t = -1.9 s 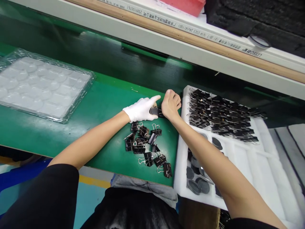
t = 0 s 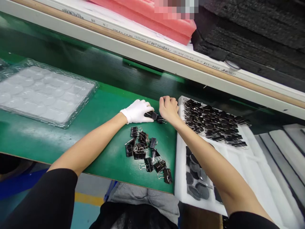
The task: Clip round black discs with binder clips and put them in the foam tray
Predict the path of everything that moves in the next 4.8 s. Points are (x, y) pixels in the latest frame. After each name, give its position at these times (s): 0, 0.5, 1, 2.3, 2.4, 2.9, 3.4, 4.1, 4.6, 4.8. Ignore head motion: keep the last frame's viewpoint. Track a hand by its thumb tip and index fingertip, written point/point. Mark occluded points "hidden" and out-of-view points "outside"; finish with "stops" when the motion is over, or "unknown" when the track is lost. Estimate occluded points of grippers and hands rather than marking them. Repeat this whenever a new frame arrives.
round black disc: (154, 116) (155, 116) (157, 117) (273, 126) (266, 123) (242, 118) (243, 118) (243, 120) (244, 117) (245, 117)
black binder clip: (149, 114) (149, 115) (151, 116) (264, 121) (256, 119) (238, 115) (238, 116) (238, 117) (240, 115) (241, 115)
black binder clip: (160, 119) (160, 120) (160, 120) (271, 129) (270, 127) (244, 120) (244, 122) (246, 123) (242, 121) (241, 120)
left hand: (152, 120)/(151, 112) (153, 120)/(153, 113) (155, 122)/(155, 114) (158, 108)/(156, 112) (158, 108)/(156, 113) (156, 107)/(154, 112) (154, 108)/(149, 111) (155, 109)/(151, 112) stops
right hand: (161, 98)/(161, 100) (167, 100)/(162, 102) (167, 100)/(162, 102) (268, 131)/(267, 125) (272, 131)/(270, 125) (249, 123)/(248, 118) (248, 124)/(245, 120) (244, 124)/(250, 118) (249, 122)/(248, 119) (249, 122)/(247, 118)

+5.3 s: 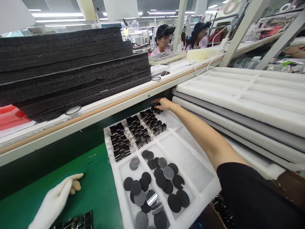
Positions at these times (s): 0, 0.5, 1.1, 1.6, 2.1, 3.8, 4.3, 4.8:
round black disc: (155, 106) (156, 109) (156, 110) (156, 110) (158, 113) stops
round watch case: hidden hidden hidden hidden hidden hidden outside (73, 190)
right hand: (155, 107)/(151, 104) (155, 108)/(151, 108) (155, 107)/(151, 107) (152, 110)/(151, 109) (158, 101)/(154, 100) unknown

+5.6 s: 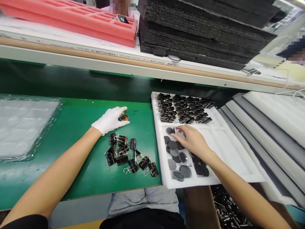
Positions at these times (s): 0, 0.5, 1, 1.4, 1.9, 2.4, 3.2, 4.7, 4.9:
round black disc: (170, 130) (131, 120) (128, 121) (125, 121) (125, 119) (125, 119) (128, 120) (126, 115) (127, 115)
black binder clip: (133, 144) (133, 144) (133, 144) (132, 143) (132, 121) (133, 120) (134, 120) (120, 116) (120, 116)
black binder clip: (122, 141) (122, 141) (122, 141) (122, 141) (122, 141) (122, 141) (122, 141) (134, 116) (131, 117)
left hand: (128, 122)/(127, 108) (131, 128)/(131, 109) (131, 127)/(133, 111) (129, 126)/(131, 113) (128, 124)/(126, 116) (129, 124)/(124, 118) (132, 124)/(128, 119) (123, 119)/(124, 113) (124, 119)/(123, 113)
right hand: (173, 133)/(176, 130) (136, 123)/(133, 122) (140, 125)/(127, 121) (135, 144)/(135, 146) (133, 117)/(138, 124) (129, 100)/(130, 103) (136, 99)/(135, 98) (132, 121)/(129, 113) (130, 102)/(129, 99)

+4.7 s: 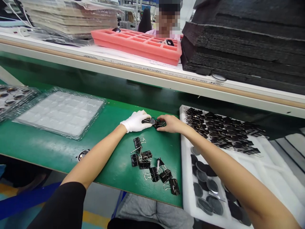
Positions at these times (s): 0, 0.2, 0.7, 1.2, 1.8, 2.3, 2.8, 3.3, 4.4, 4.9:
round watch case: (153, 122) (153, 122) (151, 123) (154, 124) (155, 118) (155, 124) (250, 135) (263, 130) stops
round black disc: (153, 121) (153, 121) (151, 124) (155, 124) (155, 118) (153, 123) (238, 133) (257, 129) stops
black binder clip: (147, 121) (147, 121) (146, 123) (150, 124) (150, 117) (149, 122) (231, 132) (252, 127) (250, 129) (251, 129)
black binder clip: (161, 124) (158, 124) (158, 126) (159, 126) (160, 118) (161, 125) (263, 138) (270, 133) stops
left hand: (151, 124)/(151, 119) (151, 124)/(151, 119) (150, 127)/(151, 121) (154, 128)/(155, 121) (152, 116)/(151, 115) (149, 111)/(145, 122) (153, 107)/(152, 114) (152, 108)/(151, 113) (154, 109)/(150, 114) (155, 110)/(150, 115)
right hand: (158, 128)/(156, 120) (160, 110)/(158, 106) (161, 110)/(160, 109) (162, 110)/(159, 110) (161, 107)/(157, 110) (154, 127)/(153, 123) (263, 139)/(255, 130) (270, 136)/(265, 130) (268, 139)/(269, 132) (273, 138)/(270, 132)

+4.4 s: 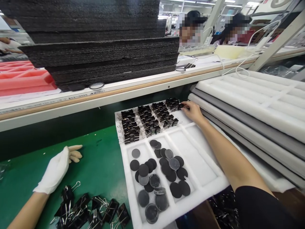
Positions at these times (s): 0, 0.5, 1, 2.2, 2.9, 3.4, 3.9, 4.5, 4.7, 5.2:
round watch case: hidden hidden hidden hidden outside (85, 159) (80, 164) (75, 167) (76, 167) (75, 163)
round black disc: (136, 153) (136, 153) (136, 153) (136, 153) (136, 153) (137, 155) (106, 163) (94, 155) (96, 155) (90, 154)
black binder clip: (67, 194) (67, 194) (67, 194) (67, 194) (67, 194) (67, 194) (67, 194) (67, 194) (67, 194) (101, 160)
left hand: (69, 147)/(80, 148) (70, 148)/(81, 149) (71, 148)/(80, 154) (20, 188)/(35, 170) outside (93, 159)/(86, 156) (95, 163)/(91, 155) (95, 165)/(93, 150) (92, 162)/(95, 149) (90, 163)/(90, 145)

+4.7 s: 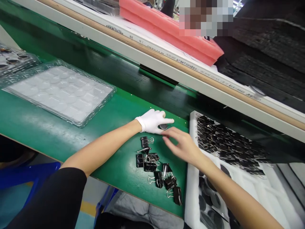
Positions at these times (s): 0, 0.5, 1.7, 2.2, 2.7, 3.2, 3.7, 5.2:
round black disc: (163, 126) (159, 122) (161, 126) (162, 124) (164, 125) (162, 121) (163, 126) (165, 127)
black binder clip: (144, 142) (169, 134) (167, 128) (168, 126) (164, 120) (158, 119) (159, 122) (161, 125)
black binder clip: (166, 169) (166, 169) (166, 169) (166, 169) (167, 167) (170, 131) (168, 131) (172, 130)
left hand: (165, 131)/(170, 122) (163, 129)/(167, 116) (166, 133)/(162, 125) (169, 133)/(163, 125) (169, 131)/(167, 119) (163, 126)/(161, 118) (162, 129)/(163, 121) (167, 118)/(158, 125)
right hand: (166, 136)/(158, 132) (179, 135)/(172, 134) (178, 108)/(174, 108) (180, 107)/(175, 107) (167, 173)/(164, 162) (172, 129)/(168, 124) (173, 111)/(173, 113) (167, 132)/(166, 132)

